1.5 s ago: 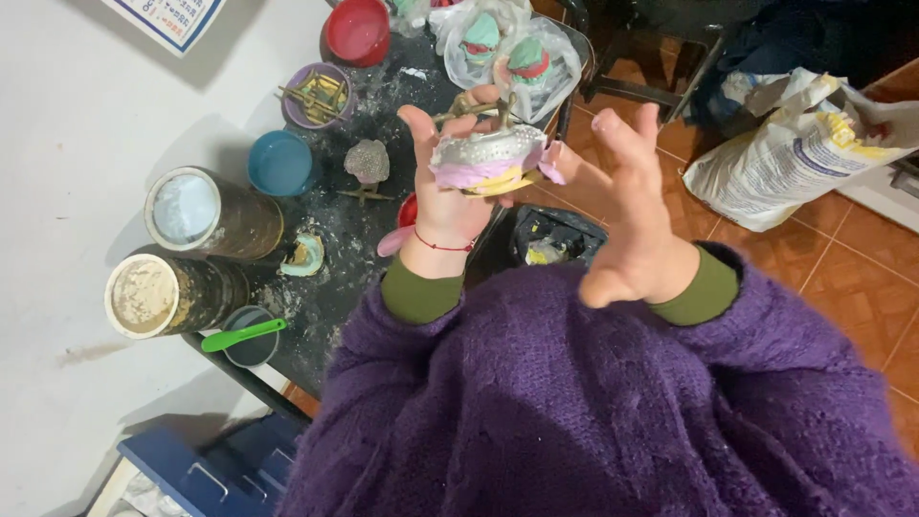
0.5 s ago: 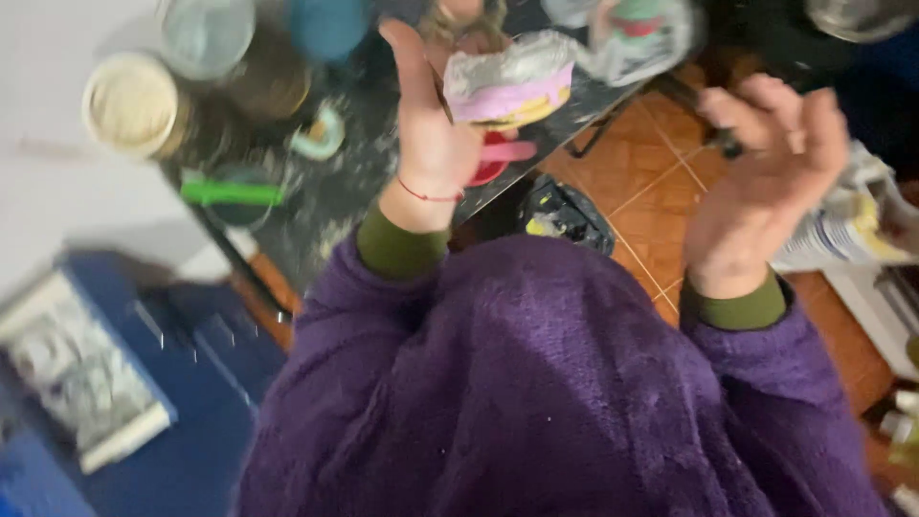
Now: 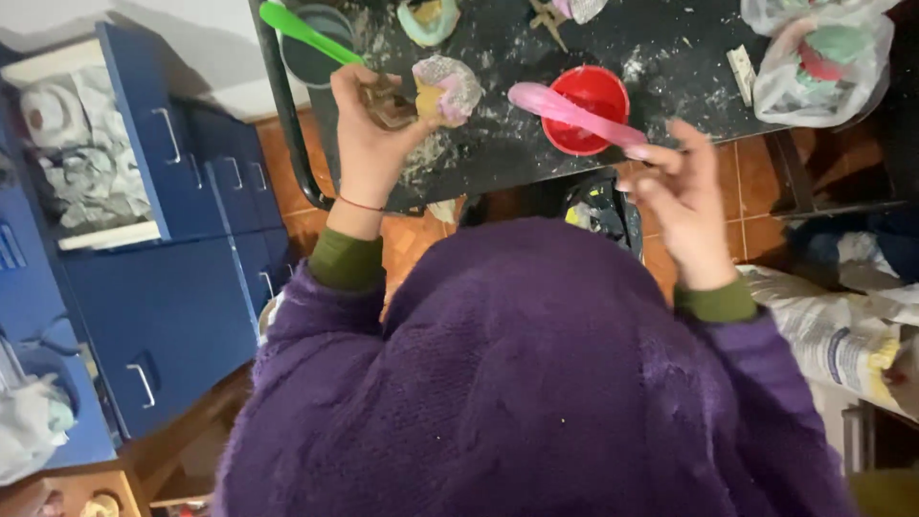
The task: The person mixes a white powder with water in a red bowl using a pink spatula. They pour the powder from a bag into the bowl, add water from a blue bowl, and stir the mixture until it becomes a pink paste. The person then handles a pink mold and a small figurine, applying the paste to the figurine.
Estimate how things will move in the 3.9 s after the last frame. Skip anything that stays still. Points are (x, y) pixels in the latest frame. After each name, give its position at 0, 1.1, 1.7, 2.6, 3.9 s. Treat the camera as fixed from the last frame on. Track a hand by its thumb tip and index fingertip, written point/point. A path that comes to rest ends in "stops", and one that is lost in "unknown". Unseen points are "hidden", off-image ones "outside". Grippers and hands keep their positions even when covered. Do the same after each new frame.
pink spatula: (577, 116) (577, 116) (584, 94) (577, 90) (579, 98)
left hand: (438, 118)/(378, 78) (447, 131)/(401, 70) (587, 121)/(602, 29) (584, 128)/(602, 27) (586, 155)/(598, 29)
right hand: (647, 183)/(674, 126) (577, 141)/(594, 94) (611, 157)/(612, 114) (630, 168)/(619, 163) (622, 121)/(609, 89)

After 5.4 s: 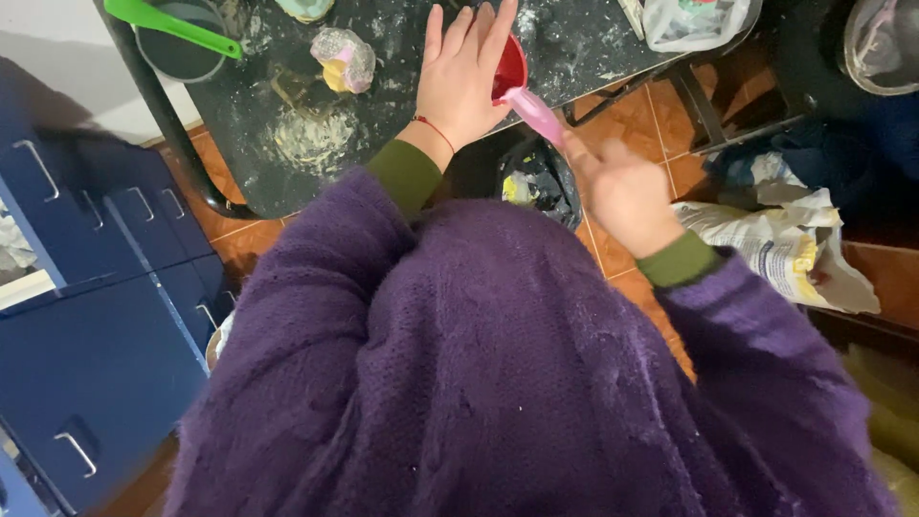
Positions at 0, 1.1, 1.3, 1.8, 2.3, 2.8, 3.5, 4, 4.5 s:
red mixing bowl: (504, 68) (500, 73) (499, 70) (504, 73) (503, 73) (486, 72) (573, 129) (667, 182) (707, 186)
pink spatula: (546, 124) (539, 118) (569, 137) (512, 93) (565, 137) (554, 46) (608, 107) (694, 194) (684, 218)
left hand: (516, 94)/outside (508, 91)/outside (502, 102)/(503, 1) (517, 102)/(505, 2) (510, 105)/outside (455, 126)/(422, 28) (557, 53)/(597, 74) (700, 115)/(714, 144) (750, 146)/(763, 149)
right hand: (589, 169)/(567, 133) (552, 140)/(573, 144) (583, 154)/(608, 160) (535, 127)/(523, 86) (592, 161)/(581, 132) (558, 67)/(542, 73) (619, 166)/(638, 117) (747, 258)/(746, 206) (719, 285)/(726, 239)

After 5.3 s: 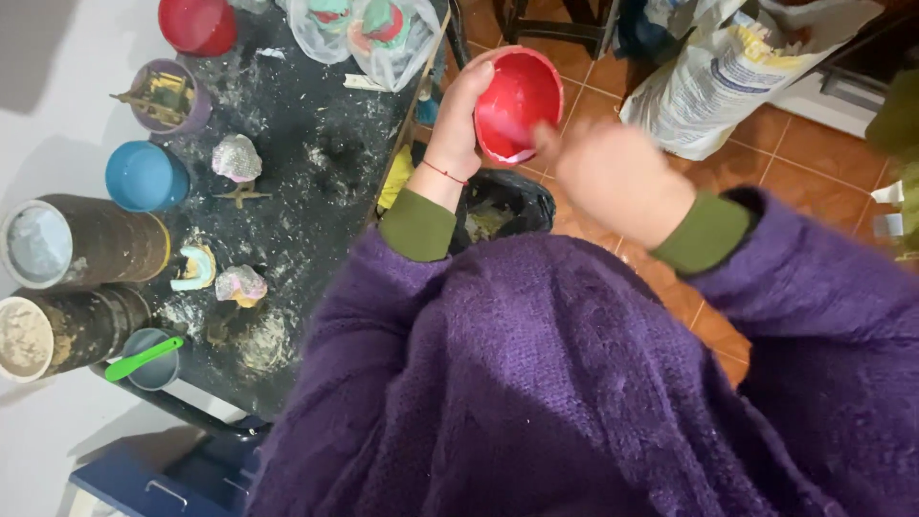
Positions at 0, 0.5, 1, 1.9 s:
red mixing bowl: (517, 103) (522, 101) (527, 96) (488, 98)
pink spatula: (523, 134) (541, 107) (576, 60) (605, 81)
left hand: (482, 71)/(512, 54) (504, 80)/(514, 48) (524, 89)/(521, 38) (423, 58)/(469, 30)
right hand: (575, 141)/(564, 120) (589, 138)/(561, 95) (627, 90)/(605, 59) (623, 115)/(607, 91)

